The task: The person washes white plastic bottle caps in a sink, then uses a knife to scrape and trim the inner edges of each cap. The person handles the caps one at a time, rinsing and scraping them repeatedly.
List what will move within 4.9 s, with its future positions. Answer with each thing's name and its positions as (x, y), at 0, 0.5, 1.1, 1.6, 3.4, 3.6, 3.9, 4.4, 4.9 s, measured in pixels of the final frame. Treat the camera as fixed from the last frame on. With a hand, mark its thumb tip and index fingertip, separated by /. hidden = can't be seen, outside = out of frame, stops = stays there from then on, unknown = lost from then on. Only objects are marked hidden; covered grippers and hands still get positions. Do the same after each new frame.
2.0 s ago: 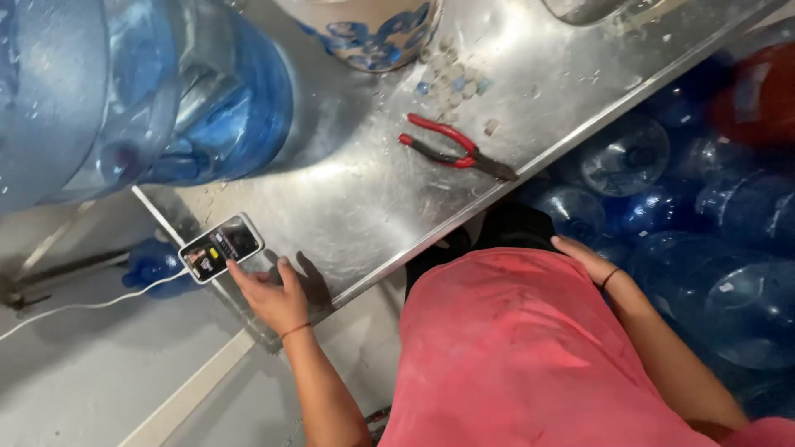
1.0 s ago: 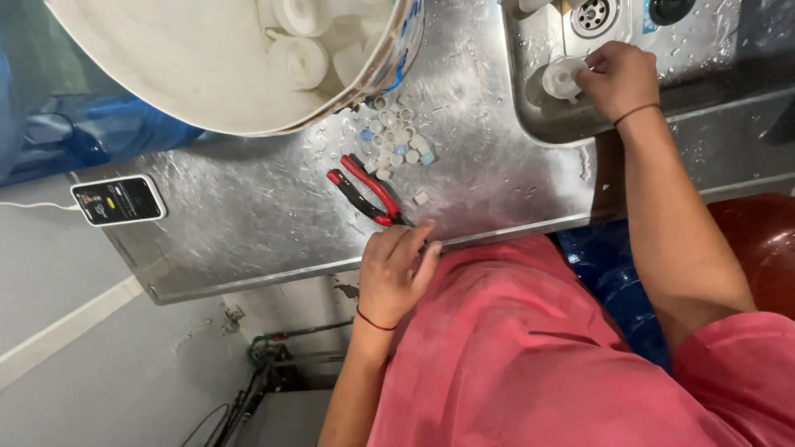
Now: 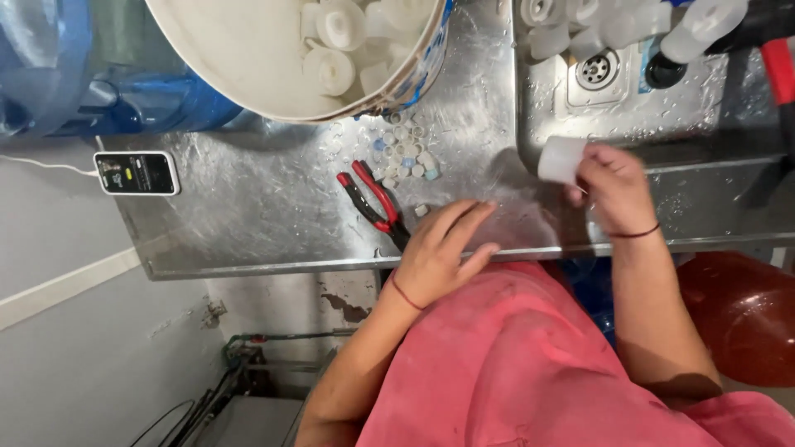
translucent white bottle cap: (562, 160) (541, 106) stops
white plastic bottle cap: hidden hidden (403, 219) (353, 237) hidden hidden hidden hidden hidden
white plastic bottle cap: hidden hidden (551, 66) (551, 66) (551, 66) (551, 66) (551, 66) (449, 194) (356, 238)
left hand: (496, 244)/(489, 206) (442, 242)/(439, 221) (422, 228)/(395, 195) (367, 251)/(343, 228) (252, 272)/(268, 220) (315, 271)/(318, 240) (361, 260)/(366, 249) (445, 237)/(408, 182) (379, 243)/(368, 218)
right hand: (575, 167)/(574, 169) (586, 46)/(605, 57) (447, 175)/(454, 162) (459, 168)/(460, 152) unknown

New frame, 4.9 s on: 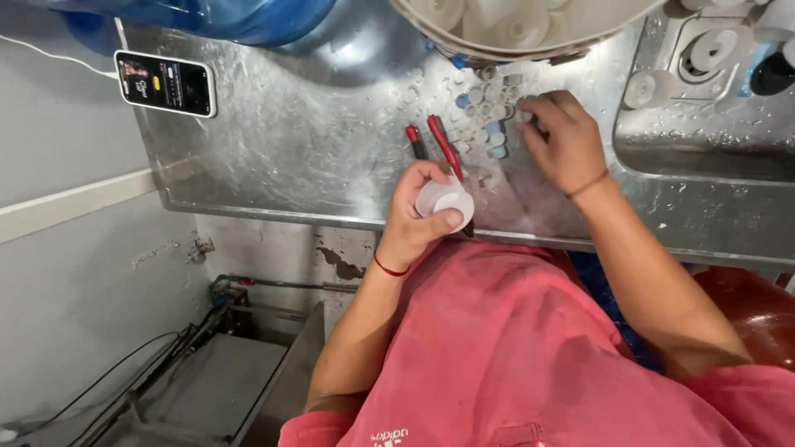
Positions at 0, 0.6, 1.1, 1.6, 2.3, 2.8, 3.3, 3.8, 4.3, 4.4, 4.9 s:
white plastic bottle cap: (445, 205) (425, 194) (392, 219) (414, 209) outside outside hidden hidden hidden hidden hidden
white plastic bottle cap: hidden hidden hidden hidden hidden (504, 188) (423, 201) (422, 187) (417, 208) (415, 210) (448, 152)
small white plastic plug: hidden hidden hidden hidden hidden hidden (537, 104) (419, 221) hidden hidden hidden
left hand: (459, 213)/(442, 183) (429, 159)/(433, 190) (416, 177)/(424, 207) (425, 173)/(444, 204) (582, 298)/(519, 236) (536, 214)/(501, 142) (444, 223)/(425, 190) (399, 169)/(414, 200) (411, 189)/(411, 211) (409, 189)/(415, 212) (555, 209)/(439, 154)
right hand: (521, 129)/(519, 109) (421, 214)/(439, 210) (396, 227)/(403, 183) (422, 210)/(428, 173) (678, 40)/(671, 32) (549, 155)/(538, 171) (525, 109)/(537, 92) (413, 221)/(426, 209) (394, 220)/(403, 183) (394, 218)/(402, 192) (578, 203)/(587, 169)

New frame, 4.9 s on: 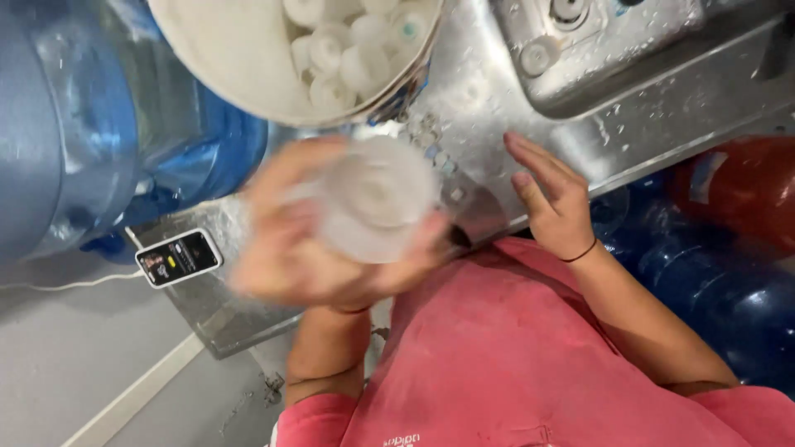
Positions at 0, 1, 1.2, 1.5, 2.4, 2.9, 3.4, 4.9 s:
white plastic bottle cap: (376, 199) (398, 65) (398, 65) (398, 65) hidden hidden hidden hidden
white plastic bottle cap: hidden (476, 153) (436, 195) (409, 239) (414, 241) (443, 225) outside hidden
white plastic bottle cap: hidden outside outside outside outside outside outside (407, 215)
small white plastic plug: hidden hidden hidden (431, 116) (434, 171) (437, 238) hidden hidden
small blue plastic plug: (423, 159) (423, 159) (423, 159) (423, 159) (423, 159) hidden hidden (386, 244)
left hand: (445, 198)/(321, 210) (498, 183)/(447, 144) (454, 197)/(430, 180) (435, 244)/(396, 239) (395, 234)/(420, 247) (479, 252)/(424, 223) (540, 251)/(475, 169) (361, 213)/(388, 218)
right hand: (518, 178)/(511, 148) (504, 149)/(504, 160) (452, 131)/(464, 147) (434, 113)/(445, 114) (392, 267)/(383, 234) (480, 220)/(473, 190) (551, 30)/(540, 19) (399, 246)/(394, 233)

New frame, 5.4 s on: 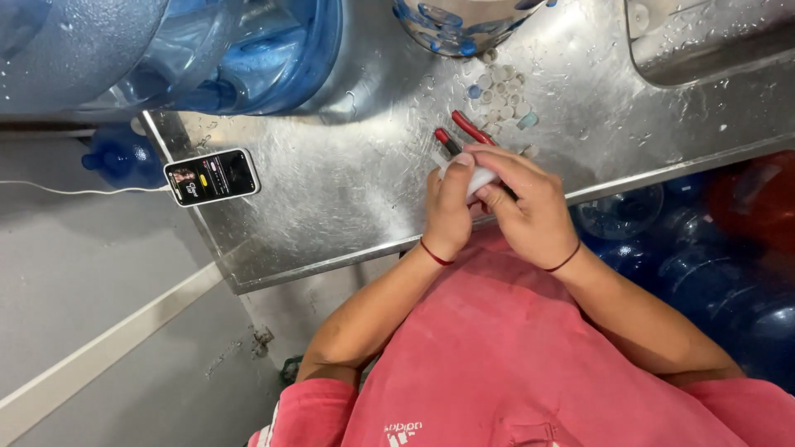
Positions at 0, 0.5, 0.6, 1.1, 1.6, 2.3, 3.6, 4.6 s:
white plastic bottle cap: (477, 178) (498, 109) outside hidden hidden hidden hidden hidden
white plastic bottle cap: hidden hidden hidden hidden hidden (489, 196) (418, 173) (482, 160)
small blue plastic plug: (510, 155) (587, 85) outside hidden hidden hidden hidden hidden
left hand: (471, 161)/(492, 181) (677, 119)/(556, 18) outside (655, 133)/(629, 128) (649, 148)/(637, 137) (480, 192)/(484, 181) (401, 156)/(428, 162) (478, 138)/(489, 161)
right hand: (473, 183)/(467, 153) (604, 166)/(598, 128) (624, 157)/(609, 142) outside outside (514, 93)/(506, 80) (473, 120)/(477, 110) (478, 178)/(496, 136)

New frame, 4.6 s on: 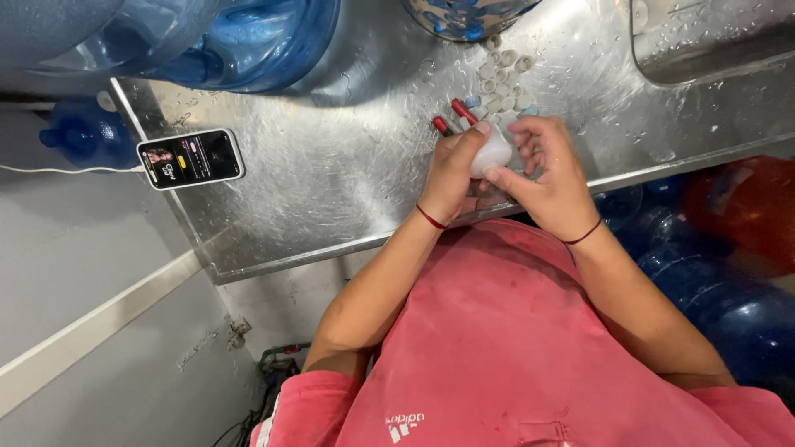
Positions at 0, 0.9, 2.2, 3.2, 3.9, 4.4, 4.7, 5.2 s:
white plastic bottle cap: (491, 151) outside hidden hidden hidden hidden hidden hidden
white plastic bottle cap: outside outside hidden (423, 203) (476, 164) (498, 167) (530, 130) outside
small blue plastic plug: (472, 101) (472, 101) (472, 101) (472, 106) (493, 186) (548, 145) (596, 108) (562, 3)
left hand: (487, 129)/(496, 154) outside (589, 190)/(583, 177) (444, 220)/(410, 178) (473, 154)/(483, 160) (528, 148)/(537, 165) (709, 128)/(652, 35) (761, 70)/(654, 76)
right hand: (487, 170)/(508, 127) (701, 35)/(689, 24) outside (478, 113)/(466, 101) (495, 189)/(517, 176) (539, 166)/(532, 138) (672, 113)/(683, 88) outside

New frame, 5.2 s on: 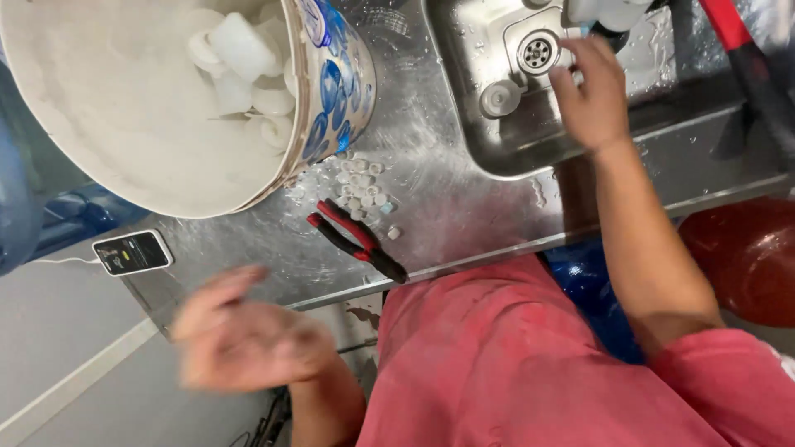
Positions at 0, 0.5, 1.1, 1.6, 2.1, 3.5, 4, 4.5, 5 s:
white plastic bottle cap: hidden (469, 119) (308, 296) (295, 280) (295, 299) hidden hidden hidden hidden
white plastic bottle cap: hidden hidden hidden hidden hidden outside (475, 159) (432, 254) (402, 265)
small blue plastic plug: (306, 185) (264, 109) stops
small white plastic plug: hidden hidden (391, 152) (297, 305) hidden hidden hidden hidden hidden
left hand: (291, 330)/(255, 316) (443, 253)/(407, 215) (335, 300)/(296, 299) (275, 264)/(304, 269) (302, 278)/(316, 292) (443, 279)/(429, 267) (468, 224)/(425, 162) (453, 264)/(431, 231) (422, 284)/(395, 239)
right hand: (555, 69)/(551, 51) (492, 134)/(484, 147) (388, 149)/(400, 148) (301, 308)/(299, 296) (274, 315)/(264, 275) (572, 21)/outside (474, 191)/(491, 130) (516, 35)/(514, 21) unknown

